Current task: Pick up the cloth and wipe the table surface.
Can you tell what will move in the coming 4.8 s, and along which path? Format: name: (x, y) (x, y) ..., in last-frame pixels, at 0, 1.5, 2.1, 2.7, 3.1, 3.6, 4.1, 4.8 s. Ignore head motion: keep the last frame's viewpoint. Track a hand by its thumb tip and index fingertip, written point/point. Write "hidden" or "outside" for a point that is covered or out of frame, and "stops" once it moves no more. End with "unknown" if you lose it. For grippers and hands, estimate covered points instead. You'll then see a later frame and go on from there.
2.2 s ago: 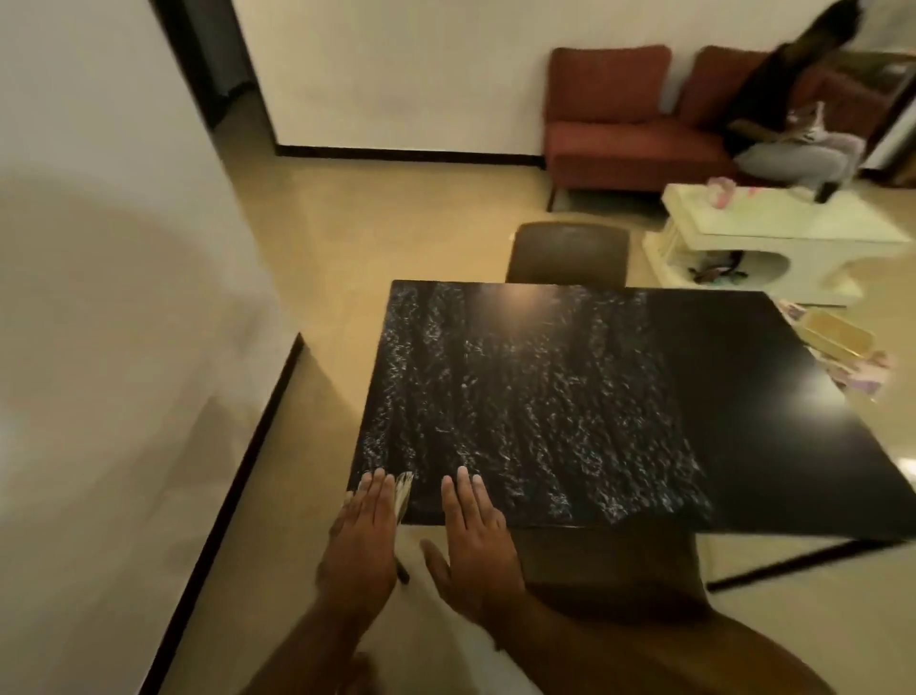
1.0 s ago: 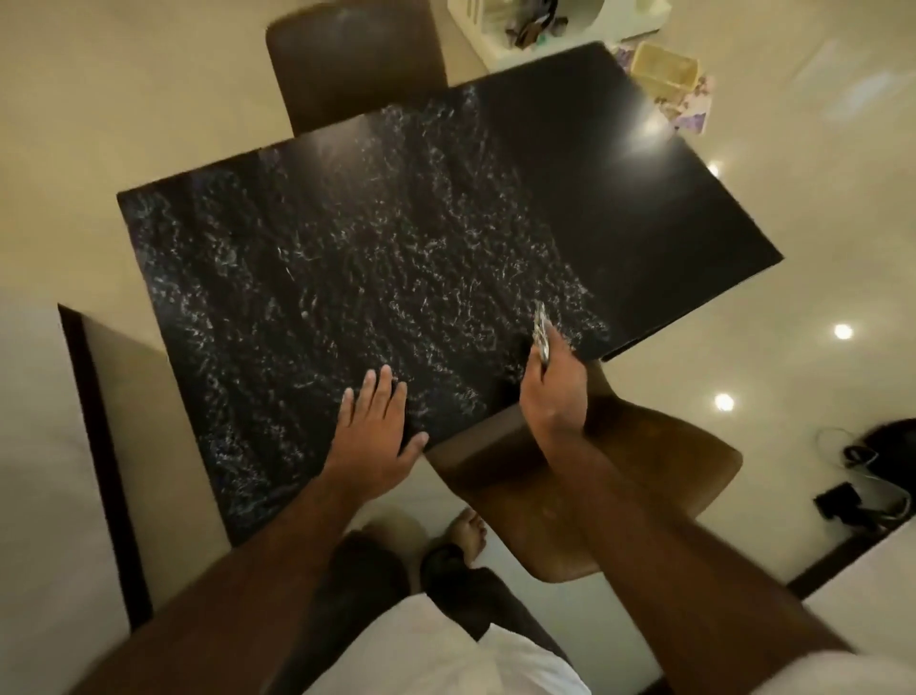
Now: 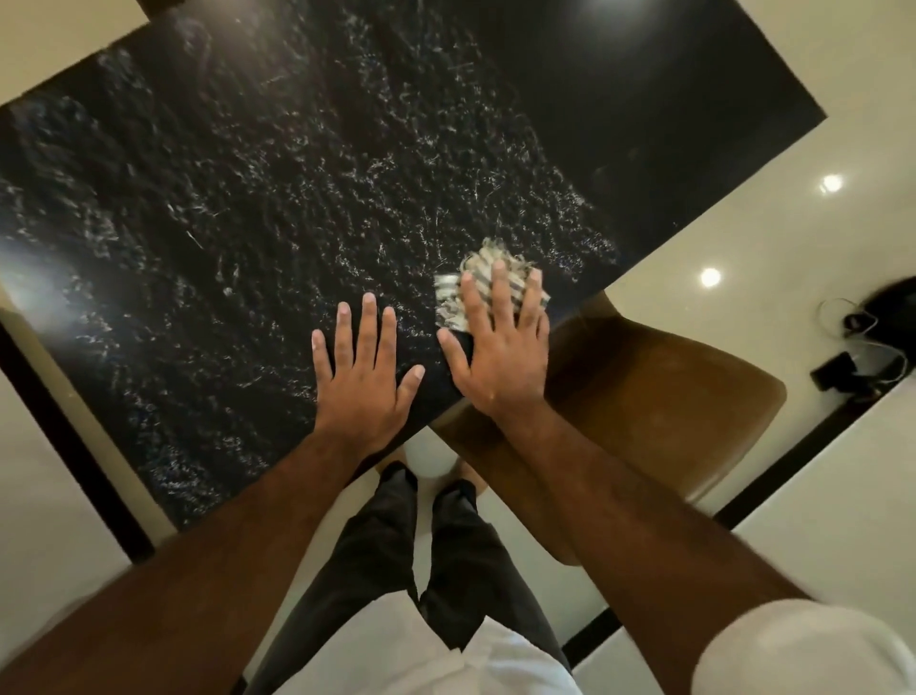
checkered frayed cloth: (490, 289) (519, 238) (553, 192) (529, 257) (420, 336) (421, 291) (437, 329) (361, 404)
left hand: (414, 366)/(381, 310) (433, 353)/(393, 292) (435, 350)/(395, 285) (387, 382)/(351, 311) (381, 392)/(344, 312) (369, 411)/(323, 323) (348, 446)/(300, 336) (385, 422)/(335, 354)
right hand: (443, 330)/(474, 273) (465, 273)/(506, 219) (498, 218)/(544, 176) (482, 287)/(522, 238) (389, 387)/(402, 319) (382, 336)/(409, 275) (404, 372)/(429, 316) (411, 360)/(424, 308)

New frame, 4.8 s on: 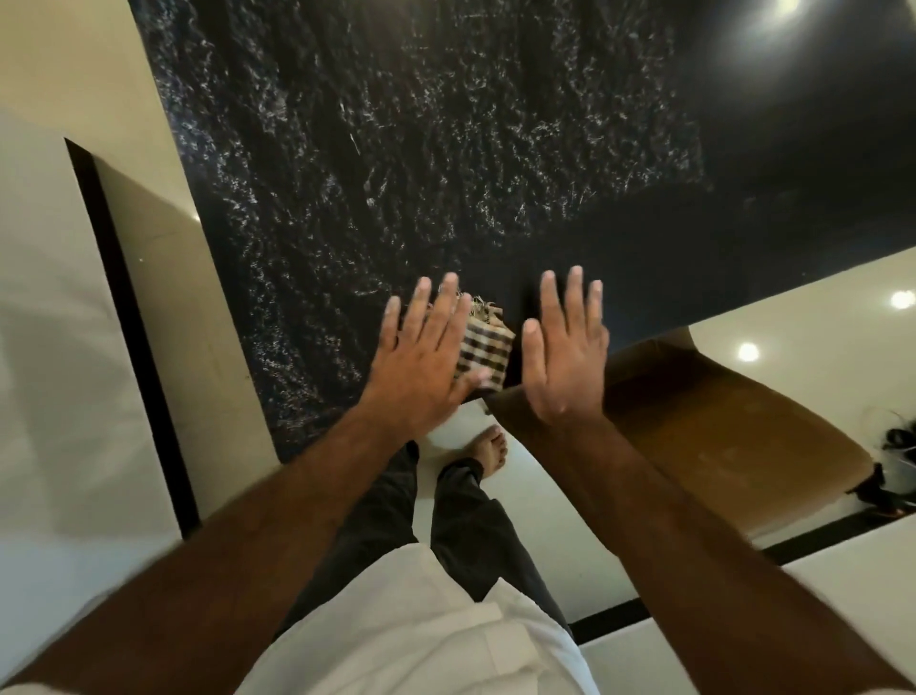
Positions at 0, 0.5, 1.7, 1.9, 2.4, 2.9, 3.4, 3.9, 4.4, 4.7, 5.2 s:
checkered frayed cloth: (471, 345) (389, 365) (412, 337) (355, 382) (322, 358) (277, 343) (272, 369) (344, 342) (367, 286) (389, 325) (471, 260)
left hand: (490, 369)/(460, 292) (446, 377)/(420, 319) (473, 346)/(448, 289) (414, 387)/(383, 333) (379, 354)/(344, 305) (328, 324)/(280, 281) (318, 369)/(275, 326) (399, 346)/(370, 294) (421, 283)/(392, 229) (441, 337)/(424, 281) (528, 265)/(510, 211)
right hand: (536, 318)/(556, 275) (498, 315)/(530, 270) (503, 305)/(533, 256) (499, 305)/(531, 255) (476, 312)/(508, 258) (425, 326)/(452, 265) (405, 334)/(422, 271) (434, 324)/(452, 265) (480, 304)/(509, 251) (503, 304)/(532, 250) (535, 294)/(565, 249)

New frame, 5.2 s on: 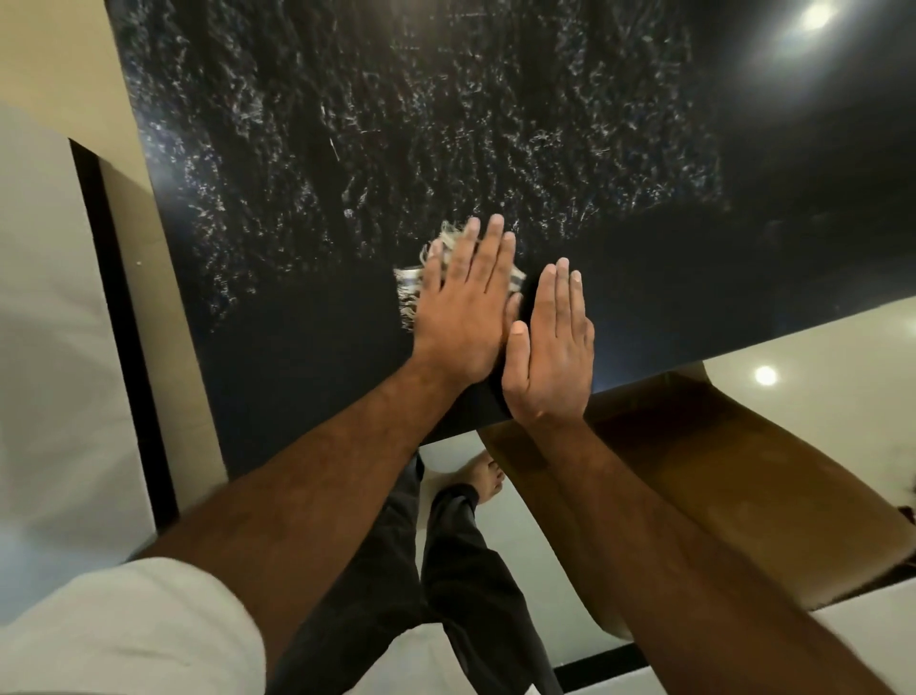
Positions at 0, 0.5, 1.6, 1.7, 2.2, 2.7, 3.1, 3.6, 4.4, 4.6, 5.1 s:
checkered frayed cloth: (455, 278) (466, 284) (600, 184) (566, 188) (652, 174) (711, 233) (658, 138) (801, 192) (681, 107) (598, 113) (621, 164)
left hand: (518, 287)/(500, 225) (411, 313)/(384, 257) (480, 224)/(461, 160) (486, 219)/(470, 154) (490, 213)/(473, 151) (538, 205)/(537, 138) (539, 206)/(536, 145) (541, 205)/(540, 142) (537, 205)/(534, 139) (531, 198)/(526, 130) (402, 271)/(372, 210)
right hand: (525, 320)/(562, 270) (431, 305)/(457, 249) (570, 192)/(602, 153) (537, 201)/(566, 157) (621, 179)/(660, 147) (681, 237)/(730, 211) (626, 142)/(663, 110) (776, 185)/(825, 177) (649, 111)/(684, 85) (569, 121)/(597, 84) (592, 161)/(655, 138)

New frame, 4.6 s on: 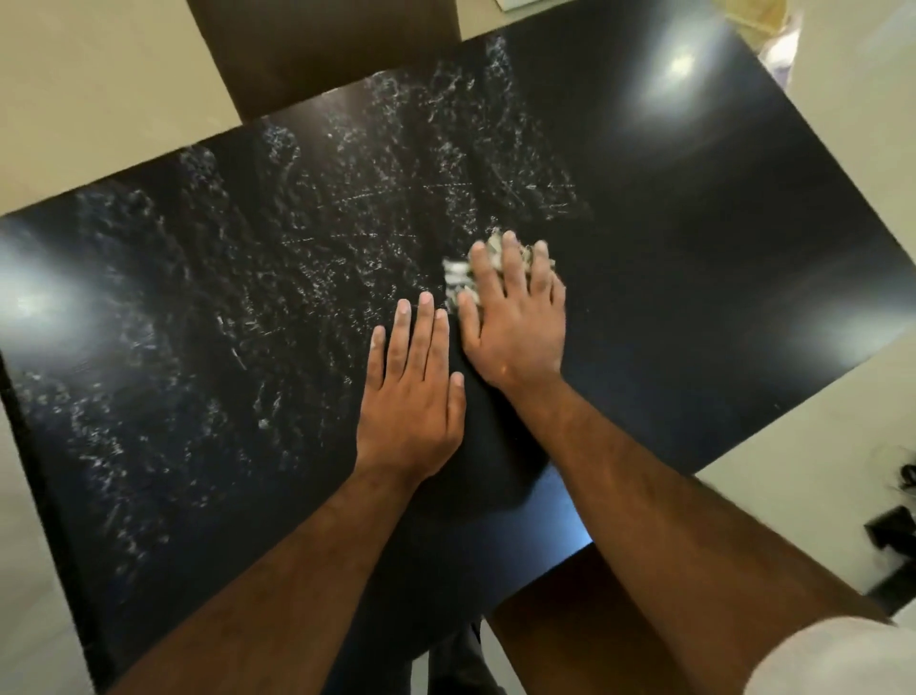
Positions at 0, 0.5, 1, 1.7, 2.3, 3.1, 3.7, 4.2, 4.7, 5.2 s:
checkered frayed cloth: (497, 274) (530, 322) (463, 431) (291, 512) (241, 582) (143, 595) (219, 561) (162, 486) (93, 542) (278, 430)
left hand: (449, 373)/(428, 310) (327, 483)/(282, 429) (271, 525)/(221, 476) (246, 548)/(198, 492) (306, 594)/(269, 527) (220, 591)/(168, 534) (288, 574)/(243, 512) (230, 482)/(177, 429) (165, 523)/(103, 479) (298, 448)/(262, 388)
right hand: (470, 289)/(490, 245) (501, 327)/(557, 291) (437, 458)/(468, 391) (301, 505)/(323, 426) (376, 478)/(399, 412) (374, 482)/(388, 414) (378, 481)/(391, 414) (316, 481)/(341, 406) (318, 475)/(341, 404) (325, 464)/(369, 395)

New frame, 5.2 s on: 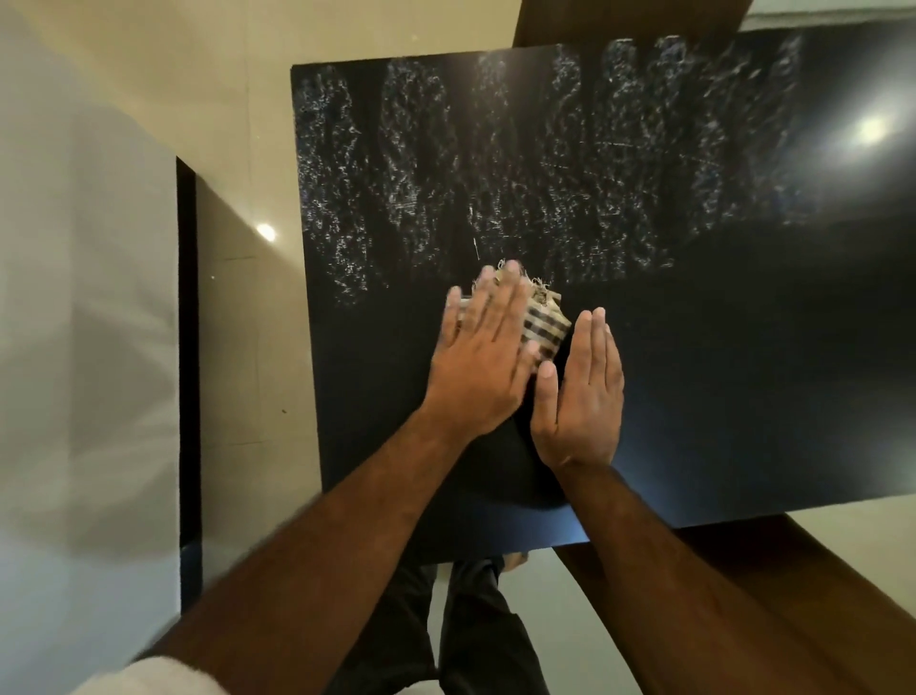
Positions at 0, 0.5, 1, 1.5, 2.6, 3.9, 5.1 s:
checkered frayed cloth: (515, 317) (574, 331) (495, 305) (609, 262) (812, 258) (648, 310) (389, 536)
left hand: (527, 337)/(516, 277) (455, 354)/(431, 297) (452, 350)/(430, 294) (472, 347)/(449, 290) (614, 287)/(605, 227) (500, 352)/(479, 293) (349, 581)/(341, 506)
right hand: (554, 357)/(595, 318) (544, 357)/(587, 310) (467, 340)/(479, 287) (577, 283)/(601, 245) (778, 269)/(839, 248) (620, 338)/(656, 292) (380, 590)/(364, 524)

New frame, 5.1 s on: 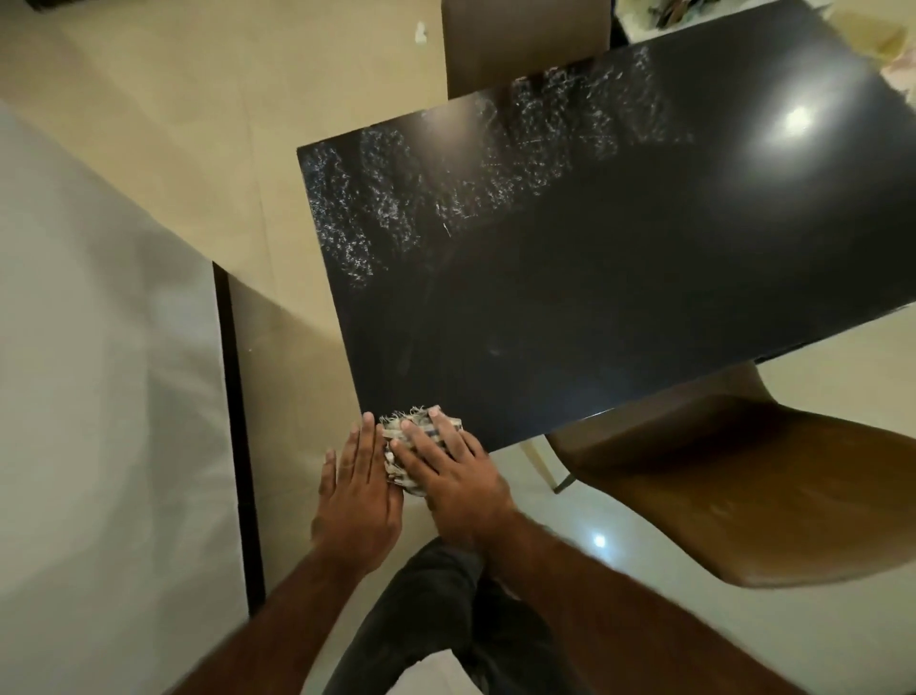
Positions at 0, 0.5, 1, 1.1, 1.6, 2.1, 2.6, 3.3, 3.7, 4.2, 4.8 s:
checkered frayed cloth: (421, 449) (372, 474) (266, 396) (250, 386) (279, 311) (375, 248) (403, 263) (396, 248) (369, 200) (364, 230) (452, 229)
left hand: (394, 480)/(378, 427) (357, 492)/(349, 435) (199, 443)/(178, 376) (168, 436)/(154, 373) (184, 334)/(178, 282) (246, 234)/(277, 203) (315, 149)/(353, 135) (342, 186)/(382, 165) (344, 180)/(382, 162) (364, 172)/(401, 155) (378, 166)/(414, 148)
right hand: (422, 498)/(399, 437) (414, 486)/(365, 447) (304, 413)/(271, 365) (284, 405)/(255, 354) (292, 331)/(287, 286) (379, 276)/(394, 237) (369, 265)/(421, 259) (363, 237)/(409, 242) (333, 190)/(379, 187) (331, 216)/(377, 221) (423, 216)/(468, 228)

